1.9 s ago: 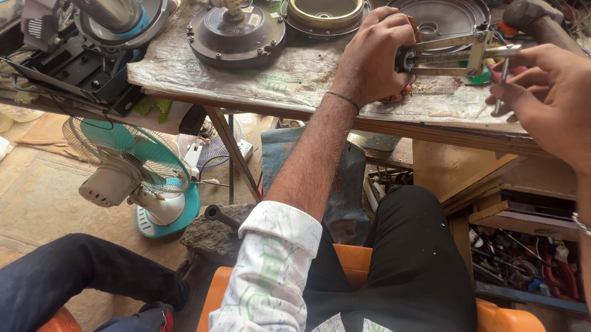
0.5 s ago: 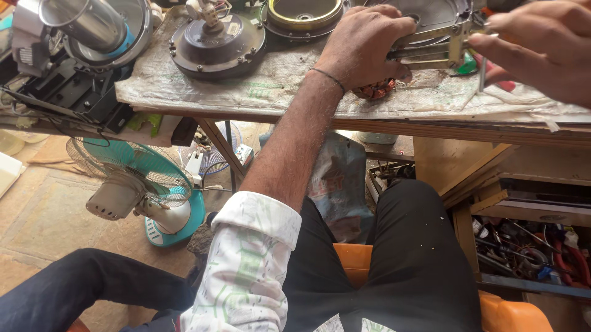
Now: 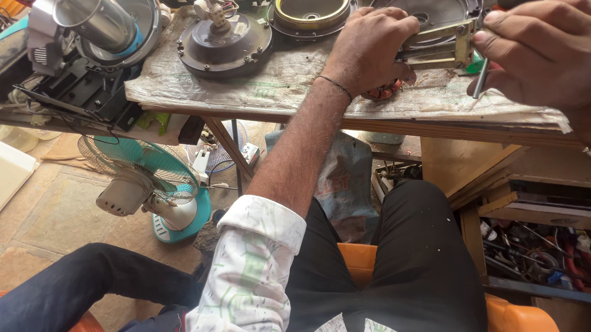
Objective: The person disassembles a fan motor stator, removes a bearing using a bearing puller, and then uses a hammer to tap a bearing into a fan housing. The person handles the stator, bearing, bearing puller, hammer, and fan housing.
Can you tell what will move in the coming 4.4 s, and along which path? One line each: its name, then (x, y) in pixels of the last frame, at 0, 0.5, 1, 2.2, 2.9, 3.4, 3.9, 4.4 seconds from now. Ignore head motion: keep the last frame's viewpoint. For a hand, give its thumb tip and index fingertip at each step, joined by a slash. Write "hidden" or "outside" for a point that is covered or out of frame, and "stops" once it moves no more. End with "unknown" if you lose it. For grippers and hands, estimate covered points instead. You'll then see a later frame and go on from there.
left hand: (412, 81)/(414, 31) (418, 63)/(414, 33) (413, 73)/(411, 42) stops
right hand: (463, 77)/(478, 38) (506, 29)/(498, 25) (514, 29)/(516, 43) (469, 79)/(493, 32) (492, 73)/(514, 18) (517, 25)/(517, 59) (482, 48)/(494, 53) (493, 56)/(509, 27)

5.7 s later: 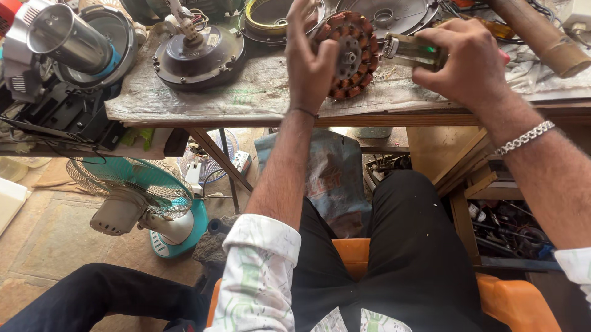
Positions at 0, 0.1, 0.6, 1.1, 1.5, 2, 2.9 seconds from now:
metal bearing puller: (425, 53) (425, 52) (430, 20) (411, 20) (407, 32) (403, 12) (451, 42)
left hand: (330, 36)/outside (321, 41)/(314, 10) (319, 35)/(324, 32) stops
right hand: (421, 66)/(424, 40) (423, 67)/(427, 40) (428, 34)/(429, 23) (411, 32)/(420, 25) (401, 39)/(403, 31) (401, 21)/(424, 16) (451, 31)/(456, 31)

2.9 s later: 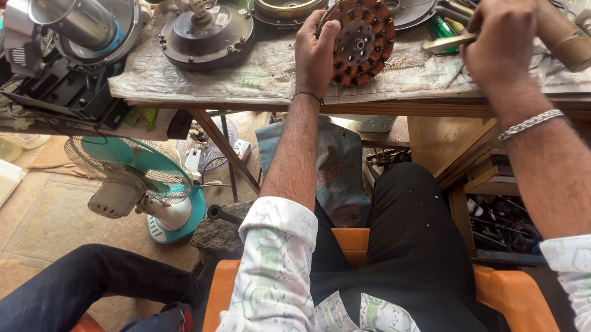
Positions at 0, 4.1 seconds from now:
copper-wound fan stator with shaft: (359, 41) (387, 46)
metal bearing puller: (466, 37) (500, 48)
left hand: (334, 22)/(339, 22) (369, 40)/(364, 42)
right hand: (468, 26)/(473, 26) (408, 39)/(416, 51)

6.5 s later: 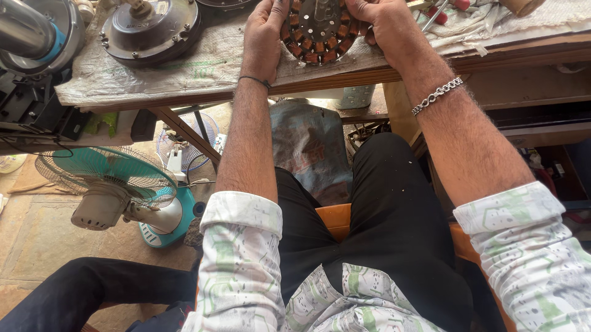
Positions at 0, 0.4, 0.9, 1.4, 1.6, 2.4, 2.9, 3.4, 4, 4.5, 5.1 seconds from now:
copper-wound fan stator with shaft: (320, 23) (320, 25) (323, 25) (320, 24) (321, 25) (309, 28) (313, 32) (313, 38) stops
left hand: outside/(294, 5) outside/(294, 7) outside outside outside outside/(287, 2) (282, 1)/outside outside outside outside outside
right hand: outside/(354, 21) (350, 4)/(353, 22) outside/(360, 23) outside/(351, 22) outside outside outside outside outside outside outside

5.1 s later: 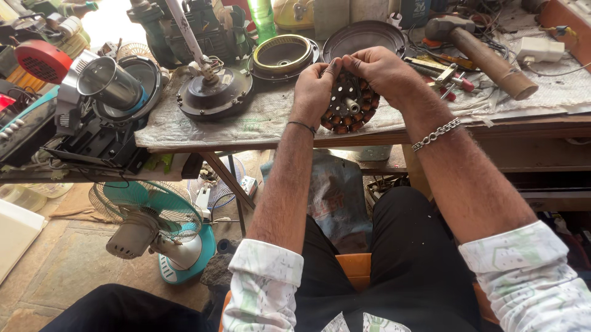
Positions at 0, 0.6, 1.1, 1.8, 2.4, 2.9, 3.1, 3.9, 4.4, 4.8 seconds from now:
left hand: (339, 59)/(338, 73) (338, 59)/(334, 74) (313, 79)/(335, 77) (320, 78)/(332, 81) (318, 80)/(331, 82) (319, 83)/(333, 90) (317, 83)/(333, 84) (318, 83)/(331, 86) (320, 82)/(332, 85) (335, 92)/(336, 81)
right hand: (345, 57)/(340, 73) (343, 51)/(338, 66) (336, 63)/(336, 67) (327, 64)/(332, 68) (335, 69)/(335, 74) (328, 70)/(335, 72) (328, 67)/(333, 70) (317, 80)/(336, 72) (320, 75)/(335, 72) (335, 88)/(334, 70)

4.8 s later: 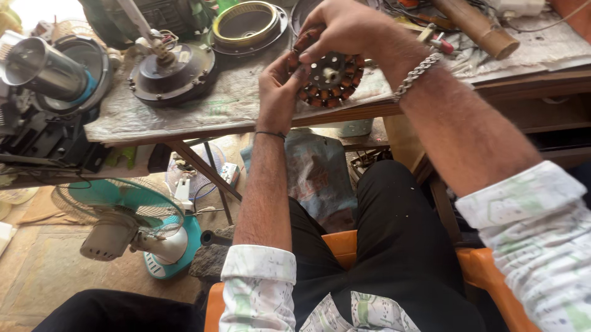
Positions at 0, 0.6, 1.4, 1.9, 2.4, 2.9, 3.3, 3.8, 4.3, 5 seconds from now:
copper-wound fan stator with shaft: (329, 72) (327, 68) (328, 70) (331, 68) (325, 68) (325, 69) (318, 70) (319, 70) (314, 64) (284, 62)
small steel ball bearing: hidden hidden hidden hidden hidden (333, 18) (332, 30) (346, 10) outside (340, 14)
left hand: (308, 67)/(307, 53) (305, 63)/(306, 52) (303, 62)/(307, 54) (304, 59)/(308, 63) (292, 49)/(294, 70) (293, 53)/(289, 70) (292, 57)/(284, 62) (330, 52)/(297, 43) (317, 51)/(291, 39) (290, 44)/(265, 29)
right hand: (307, 61)/(305, 41) (332, 36)/(330, 38) (349, 50)/(341, 48) (352, 50)/(345, 43) (355, 54)/(348, 40) (370, 47)/(364, 35) (335, 44)/(333, 33) (333, 20)/(348, 22) outside (340, 23)/(345, 16)

